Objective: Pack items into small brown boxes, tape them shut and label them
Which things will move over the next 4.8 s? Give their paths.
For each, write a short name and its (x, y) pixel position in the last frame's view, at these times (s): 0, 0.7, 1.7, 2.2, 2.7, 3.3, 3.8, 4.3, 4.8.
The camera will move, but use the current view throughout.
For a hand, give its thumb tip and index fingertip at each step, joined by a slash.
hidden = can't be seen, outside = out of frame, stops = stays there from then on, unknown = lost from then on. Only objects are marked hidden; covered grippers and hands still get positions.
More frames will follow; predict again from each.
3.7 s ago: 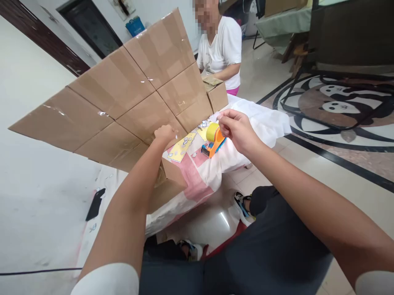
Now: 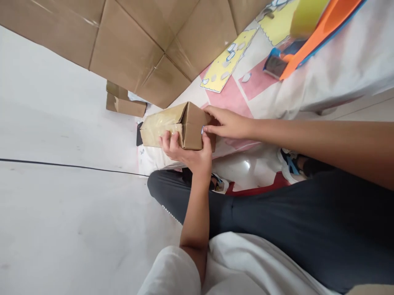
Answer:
small brown cardboard box: (177, 128) (170, 129) outside outside outside outside stops
small brown cardboard box: (125, 100) (125, 100) (125, 100) (125, 100) (125, 100) (125, 100) (117, 99) (101, 129) (165, 101)
white plastic packets: hidden hidden hidden (135, 93) (135, 93) (135, 93) (132, 93) (118, 125) (182, 139)
small white label sticker: (203, 131) (208, 130) hidden hidden outside stops
left hand: (204, 133)/(173, 129) (203, 136)/(176, 129) (204, 160)/(200, 153) (202, 160)/(206, 150) (173, 167)/(185, 160) (131, 115)/(121, 120) (132, 100)/(119, 112) (124, 141)/(99, 148) (169, 138)/(146, 123)

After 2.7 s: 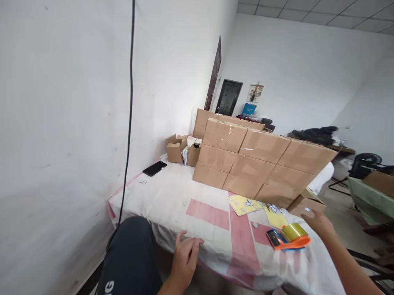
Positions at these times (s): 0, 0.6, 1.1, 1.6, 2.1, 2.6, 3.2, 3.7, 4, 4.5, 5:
small brown cardboard box: (319, 222) (304, 206) stops
small brown cardboard box: (177, 149) (177, 149) (175, 144) (166, 155) (221, 195) (220, 205) (229, 209) (256, 204) (257, 229) (253, 230) (247, 230)
white plastic packets: (185, 153) (185, 153) (184, 152) (182, 169) (223, 230) (252, 234) (282, 241) (274, 229) (286, 182) (246, 218) (236, 222)
left hand: (196, 243)/(204, 246) (176, 161)/(165, 154) (180, 153)/(165, 147) (166, 175)/(147, 158) (208, 216)/(196, 188) (209, 225)/(200, 192) (212, 230)/(205, 193) (276, 219)/(270, 208) (283, 173)/(275, 163) (246, 216)/(242, 219) (236, 219)/(232, 213)

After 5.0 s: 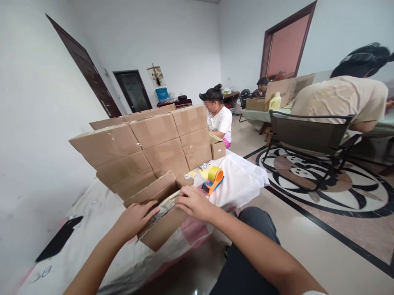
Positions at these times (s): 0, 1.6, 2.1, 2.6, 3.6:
orange tape dispenser with yellowish roll: (213, 180) (213, 180) (212, 178) (206, 183) (231, 181)
left hand: (159, 207)/(160, 203) (140, 214)/(146, 206) (159, 216)/(158, 203) (186, 210)/(190, 205) (223, 217)/(225, 231)
right hand: (176, 205)/(177, 203) (183, 186)/(186, 173) (207, 177)/(210, 175) (205, 180)/(204, 176) (241, 170)/(233, 174)

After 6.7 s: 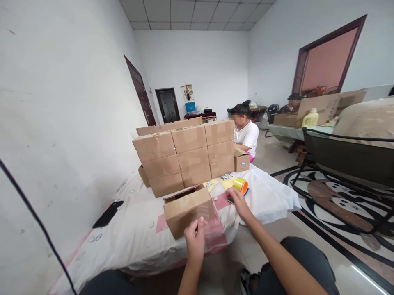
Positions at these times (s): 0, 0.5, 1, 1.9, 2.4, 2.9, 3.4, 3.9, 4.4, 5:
small brown cardboard box: (188, 211) (188, 211) (189, 205) (186, 204) stops
strip of clear tape: (215, 208) (215, 208) (204, 192) (189, 192) (186, 195) (187, 192) (190, 188) (191, 193) (193, 191) (196, 191)
left hand: (202, 217)/(207, 226) (219, 226)/(218, 237) (189, 209)/(190, 204) (194, 211)/(188, 192) (192, 211)/(195, 198) (192, 213)/(195, 201) (191, 212)/(196, 199) (191, 212)/(196, 199) (193, 210)/(198, 198) (198, 212)/(206, 202)
right hand: (230, 191)/(228, 193) (214, 186)/(214, 191) (211, 190)/(212, 189) (191, 193)/(189, 184) (192, 196)/(186, 186) (190, 188)/(189, 181) (195, 177)/(199, 171) (197, 186)/(194, 181) (197, 186)/(195, 180) (196, 183)/(199, 183)

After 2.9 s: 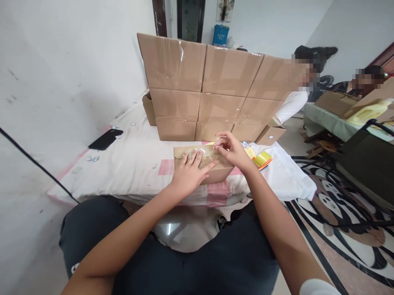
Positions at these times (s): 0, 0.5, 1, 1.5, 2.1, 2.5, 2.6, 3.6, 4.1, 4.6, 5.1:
small brown cardboard box: (202, 164) (204, 163) (202, 163) (202, 163) (202, 165) (201, 164) (201, 164) (205, 163) (316, 141) (280, 145) (279, 147)
strip of clear tape: (209, 150) (216, 148) (213, 154) (217, 152) (220, 153) (216, 152) (215, 151) (224, 158) hidden hidden hidden
left hand: (207, 174)/(214, 163) (206, 173)/(216, 162) (206, 173)/(216, 162) (210, 172)/(220, 162) (216, 177)/(228, 169) (214, 178)/(226, 169) (215, 177)/(226, 168) (213, 196)/(219, 185) (212, 198)/(220, 189) (204, 194)/(210, 191) (149, 111)/(150, 98)
right hand: (216, 147)/(216, 138) (233, 136)/(240, 130) (224, 148)/(223, 140) (224, 148)/(223, 139) (221, 142)/(223, 144) (216, 144)/(219, 143) (217, 144)/(218, 144) (226, 185)/(238, 156) (310, 158)/(354, 155) (275, 150)/(308, 146) (158, 146)/(157, 146)

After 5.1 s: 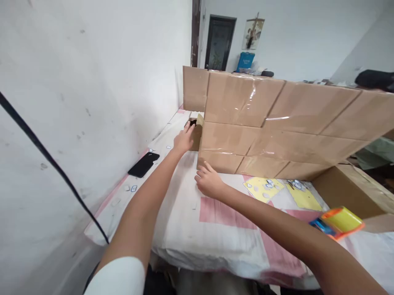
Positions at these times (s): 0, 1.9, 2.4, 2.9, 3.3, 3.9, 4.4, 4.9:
small brown cardboard box: (196, 134) (198, 208) (243, 211) (292, 241) (321, 269) (305, 265) (317, 280) (308, 255)
colourful printed pouch: hidden (358, 215) outside (391, 232) (362, 238) outside (295, 247) (270, 228)
left hand: (191, 139)/(194, 127) (163, 202)/(165, 193) (215, 194)/(214, 187) (252, 247)/(255, 219) (273, 258)/(282, 249) outside outside (279, 288)/(282, 286)
right hand: (200, 182)/(197, 180) (354, 235)/(336, 211) outside/(388, 218) (383, 247)/(370, 212) (362, 251)/(355, 216) outside (310, 256)/(285, 232) (277, 233)/(269, 225)

